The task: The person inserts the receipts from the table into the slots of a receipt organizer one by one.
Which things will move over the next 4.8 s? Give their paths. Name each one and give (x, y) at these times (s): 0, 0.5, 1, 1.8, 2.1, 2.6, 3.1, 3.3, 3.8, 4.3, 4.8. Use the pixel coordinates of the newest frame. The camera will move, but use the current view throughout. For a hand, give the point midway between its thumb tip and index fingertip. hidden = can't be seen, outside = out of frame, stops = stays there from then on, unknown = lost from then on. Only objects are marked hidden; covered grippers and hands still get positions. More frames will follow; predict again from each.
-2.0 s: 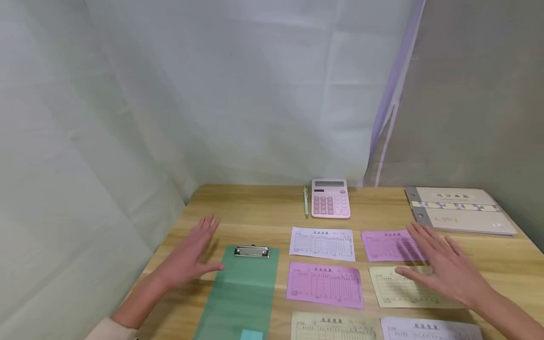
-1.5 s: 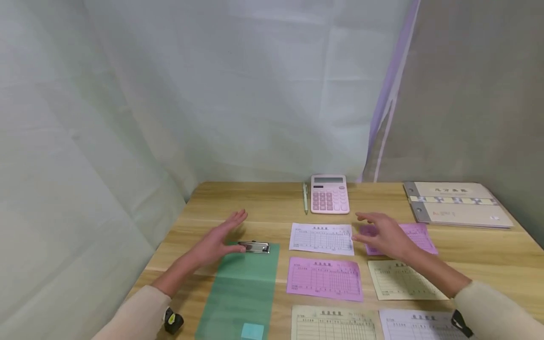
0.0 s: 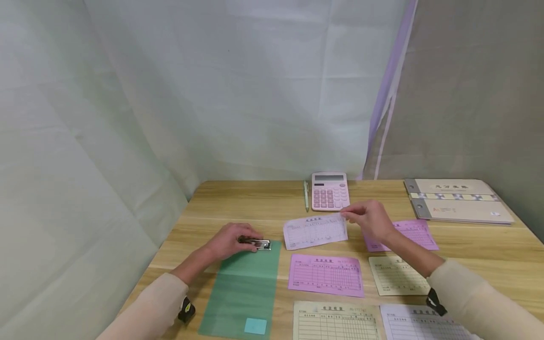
white receipt: (315, 231) (296, 230) (268, 259) (253, 268) (252, 268) (250, 268) (250, 267) (249, 266) (248, 258) stops
right hand: (334, 215) (316, 216) (287, 242) (268, 253) (267, 253) (264, 250) (264, 251) (265, 250) (265, 247) stops

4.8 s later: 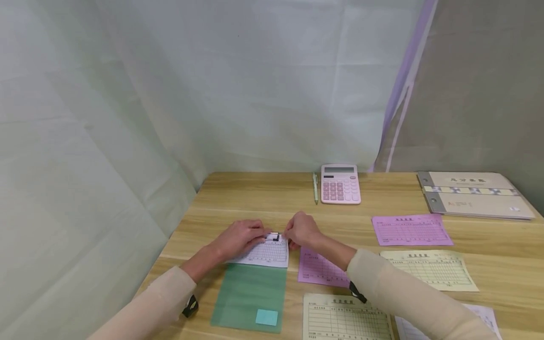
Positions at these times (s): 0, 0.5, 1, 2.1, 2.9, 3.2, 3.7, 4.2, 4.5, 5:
pink receipt: (324, 270) (324, 270) (324, 270) (324, 270) (324, 270) (324, 270) (324, 270) (324, 270) (324, 270) (342, 272)
right hand: (276, 238) (276, 238) (274, 239) (274, 239) (274, 239) (276, 237) (294, 218) (323, 233) (337, 243) (349, 253)

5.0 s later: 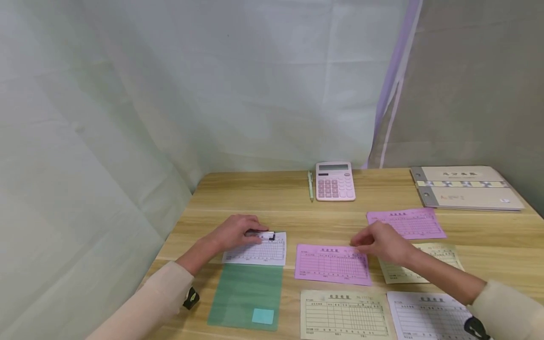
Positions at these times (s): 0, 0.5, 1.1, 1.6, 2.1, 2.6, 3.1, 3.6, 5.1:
pink receipt: (332, 264) (330, 259) (324, 254) (322, 256) (314, 246) (291, 252) (268, 263) (256, 260) (254, 252)
right hand: (345, 249) (344, 244) (335, 239) (332, 238) (324, 225) (303, 230) (280, 242) (269, 240) (268, 240)

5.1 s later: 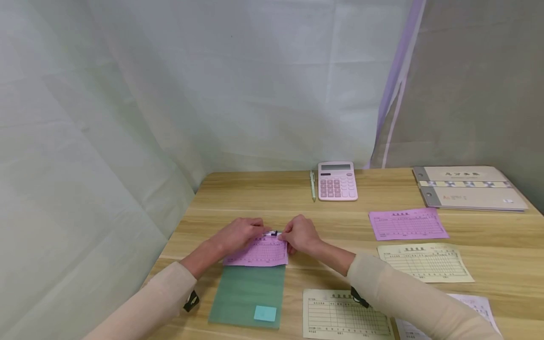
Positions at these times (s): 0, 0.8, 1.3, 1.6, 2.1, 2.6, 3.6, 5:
right hand: (271, 239) (271, 240) (273, 240) (273, 239) (273, 239) (277, 229) (274, 237) (274, 238)

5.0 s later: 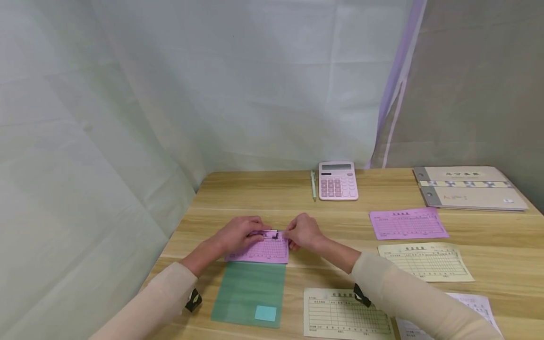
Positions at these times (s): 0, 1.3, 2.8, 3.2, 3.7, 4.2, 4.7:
yellow receipt: (348, 314) (348, 314) (345, 306) (329, 280) (323, 272) (323, 269) (314, 263)
right hand: (275, 237) (338, 255) (361, 287) (348, 268) (339, 262) (339, 257) (331, 245)

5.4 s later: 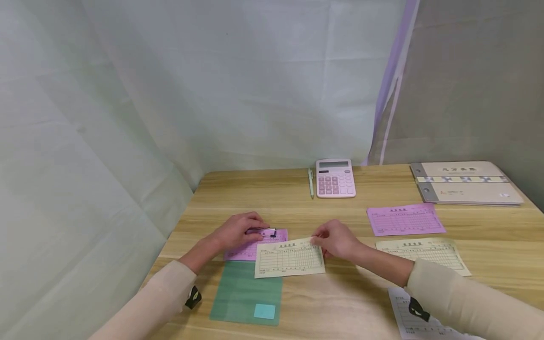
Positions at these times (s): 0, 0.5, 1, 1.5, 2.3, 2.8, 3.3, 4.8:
yellow receipt: (290, 258) (282, 255) (271, 256) (256, 257) (256, 255) (255, 248) stops
right hand: (304, 243) (299, 241) (288, 240) (272, 238) (272, 240) (273, 237) stops

